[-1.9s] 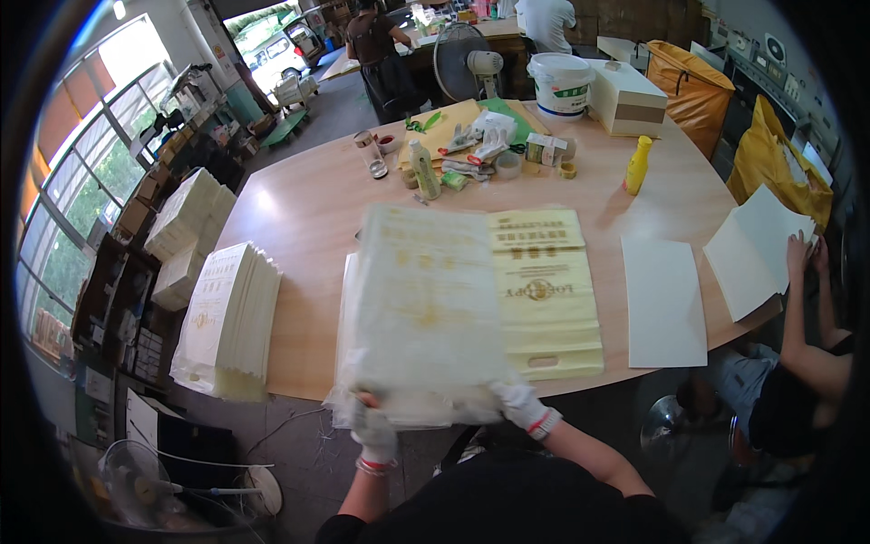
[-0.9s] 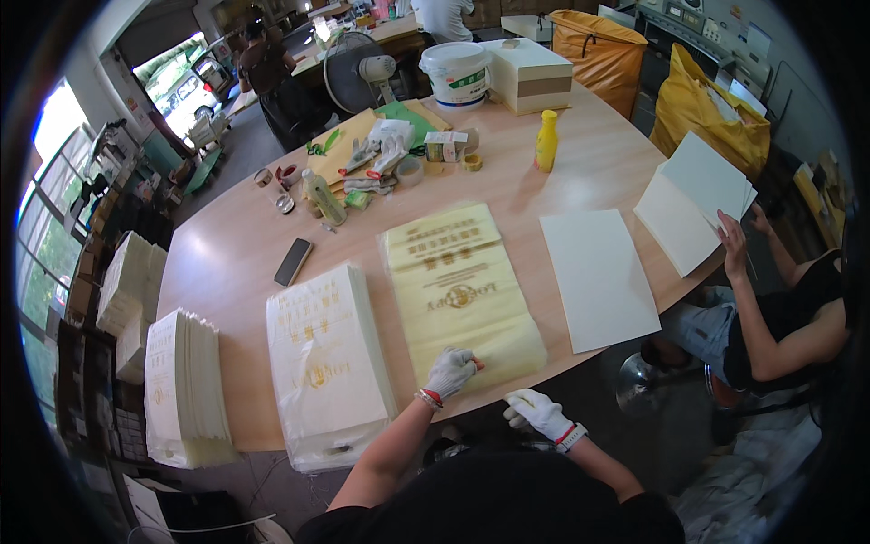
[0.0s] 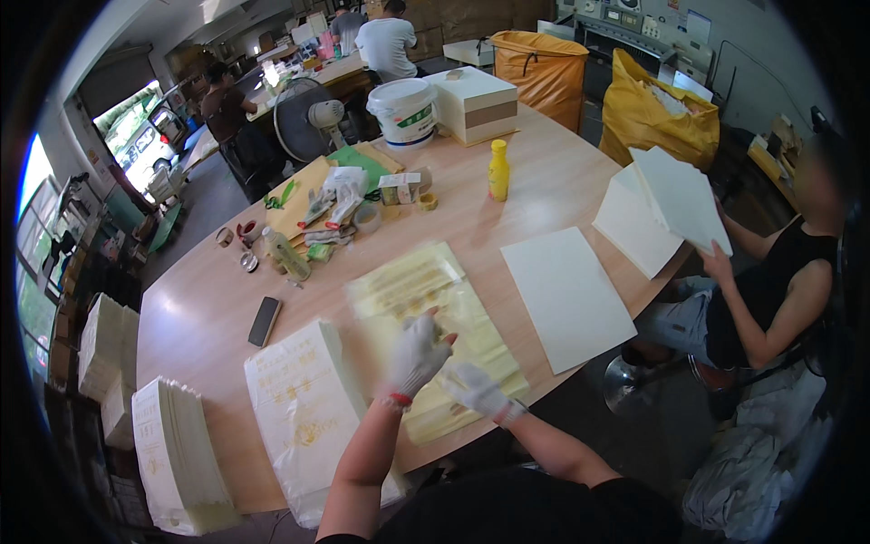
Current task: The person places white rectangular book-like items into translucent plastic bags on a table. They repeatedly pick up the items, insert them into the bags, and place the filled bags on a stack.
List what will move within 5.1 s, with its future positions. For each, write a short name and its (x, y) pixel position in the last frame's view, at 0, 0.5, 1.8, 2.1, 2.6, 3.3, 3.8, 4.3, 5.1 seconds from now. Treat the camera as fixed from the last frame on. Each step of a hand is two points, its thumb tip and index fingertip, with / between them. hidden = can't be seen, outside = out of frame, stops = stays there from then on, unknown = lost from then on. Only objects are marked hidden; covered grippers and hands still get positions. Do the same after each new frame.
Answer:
translucent printed plastic bag: (432, 333) (425, 344) (425, 344) (411, 335) (430, 331) (463, 407) (412, 401) (312, 417) (312, 417)
white rectangular paper booklet: hidden (582, 277) (530, 371) (514, 362) (465, 375) (463, 407) (409, 395) (311, 406) (311, 406)
translucent printed plastic bag: hidden hidden hidden hidden hidden (407, 337) (407, 337) (407, 337) (434, 334)
left hand: (451, 340)/(434, 310) (429, 413)/(423, 397) (514, 433)/(503, 411) (408, 329)/(410, 310) (486, 390)/(488, 370) (442, 488)/(441, 471) (396, 490)/(394, 495) (334, 473)/(313, 455) (454, 393)/(447, 395)
right hand: (450, 384)/(447, 370) (579, 386)/(595, 363) (527, 396)/(524, 387) (540, 414)/(537, 400) (502, 335)/(508, 318) (539, 444)/(532, 420) (482, 424)/(472, 417) (408, 475)/(401, 464) (479, 410)/(473, 411)

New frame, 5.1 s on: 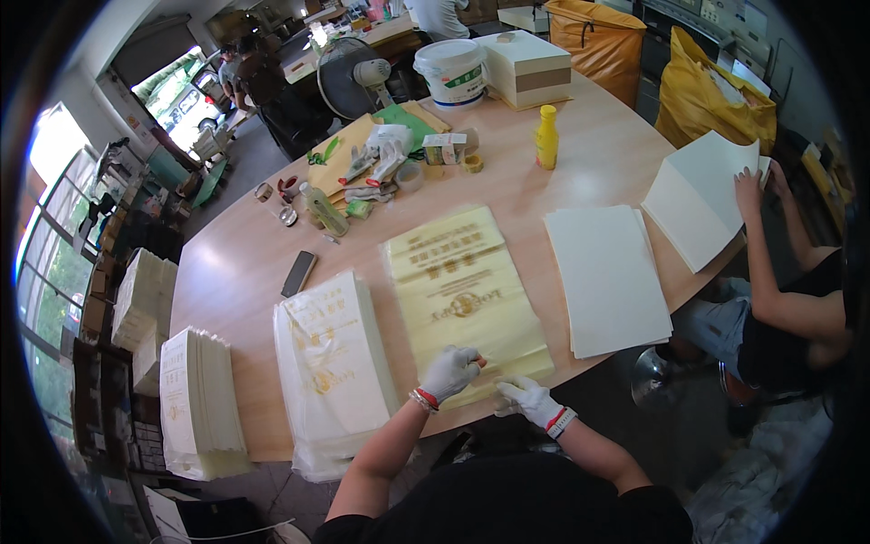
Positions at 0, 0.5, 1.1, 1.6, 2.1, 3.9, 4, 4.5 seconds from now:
translucent printed plastic bag: (464, 302) (457, 302) (464, 308) (464, 308) (464, 308) (443, 369) (365, 365) (334, 374)
white rectangular paper booklet: (608, 279) (608, 279) (614, 280) (582, 365) (578, 357) (437, 363) (359, 358) (333, 363)
left hand: (480, 364)/(473, 365) (453, 298)/(454, 292) (459, 345)/(449, 320) (540, 388)/(547, 380) (487, 338)/(461, 296) (407, 456)/(408, 462) (335, 470)/(342, 477) (414, 415)/(409, 399)
right hand: (502, 385)/(496, 385) (473, 363)/(480, 346) (579, 347)/(596, 316) (580, 408)/(580, 392) (569, 401)/(577, 384) (507, 403)/(500, 392) (447, 405)/(440, 397) (463, 437)/(458, 435)

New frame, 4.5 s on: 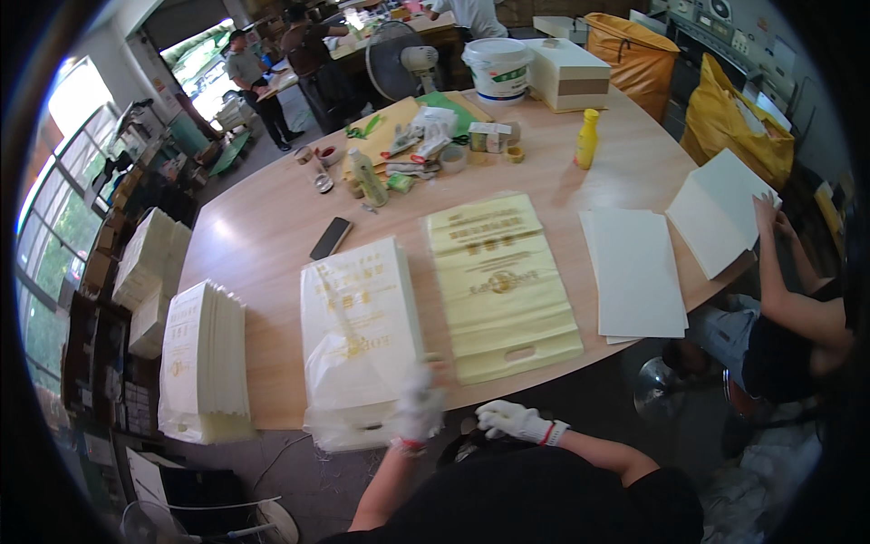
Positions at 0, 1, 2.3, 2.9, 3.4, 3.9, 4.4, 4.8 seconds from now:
translucent printed plastic bag: (502, 284) (506, 272) (495, 285) (514, 273) (505, 275) (514, 346) (442, 326) (360, 339)
white rectangular paper booklet: (639, 273) (639, 273) (591, 343) (544, 338) (523, 340) (516, 345) (440, 316) (361, 326)
left hand: (443, 387)/(441, 369) (512, 273)/(512, 253) (572, 412)/(574, 374) (584, 361)/(589, 334) (472, 335)/(464, 320) (481, 432)/(483, 424) (396, 431)/(400, 432) (342, 415)/(328, 399)
right hand: (486, 414)/(479, 413) (492, 306)/(493, 297) (580, 372)/(577, 363) (571, 358)/(575, 348) (576, 319)/(578, 293) (582, 419)/(583, 389) (509, 378)/(499, 367) (443, 408)/(441, 404)

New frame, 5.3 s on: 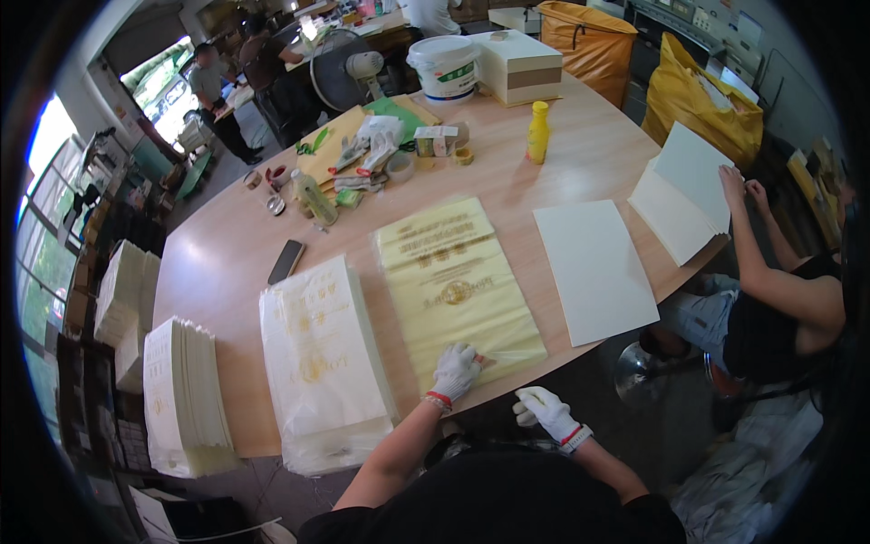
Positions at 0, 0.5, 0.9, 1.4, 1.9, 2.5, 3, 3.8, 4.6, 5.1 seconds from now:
translucent printed plastic bag: (457, 294) (459, 290) (461, 287) (458, 295) (458, 295) (455, 295) (461, 285) (488, 348) (319, 364) (322, 365)
white rectangular paper booklet: (595, 271) (595, 271) (595, 271) (603, 273) (585, 348) (518, 360) (501, 339) (486, 339) (315, 350) (322, 351)
translucent printed plastic bag: hidden hidden hidden hidden hidden hidden hidden (430, 252) (430, 252) (460, 295)
left hand: (481, 361)/(473, 359) (448, 306)/(452, 318) (470, 282)/(467, 259) (499, 367)/(500, 349) (547, 387)/(544, 367) (513, 339)/(507, 314) (461, 338)/(461, 322) (448, 432)/(447, 428) (296, 445)/(293, 443) (485, 369)/(478, 364)
right hand: (524, 395)/(518, 393) (486, 344)/(491, 339) (464, 333)/(463, 327) (592, 359)/(600, 341) (612, 368)/(599, 370) (552, 389)/(554, 376) (546, 299)/(546, 277) (561, 408)/(559, 384) (382, 425)/(388, 425) (533, 403)/(530, 399)

